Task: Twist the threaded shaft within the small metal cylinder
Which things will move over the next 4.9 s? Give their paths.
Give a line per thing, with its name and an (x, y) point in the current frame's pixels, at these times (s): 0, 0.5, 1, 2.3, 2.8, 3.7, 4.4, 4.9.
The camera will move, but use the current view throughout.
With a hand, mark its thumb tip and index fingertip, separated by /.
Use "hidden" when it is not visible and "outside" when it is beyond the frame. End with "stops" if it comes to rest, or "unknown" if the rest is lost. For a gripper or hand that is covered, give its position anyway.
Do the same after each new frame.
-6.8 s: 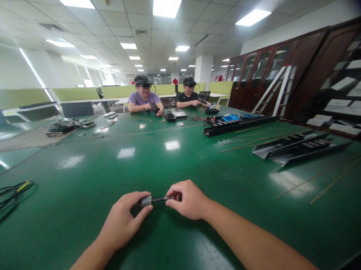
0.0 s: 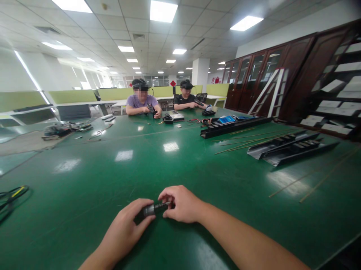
right hand: (164, 218)/(159, 202) (162, 219)/(157, 210) (163, 215)/(159, 209) (162, 214)/(161, 209) stops

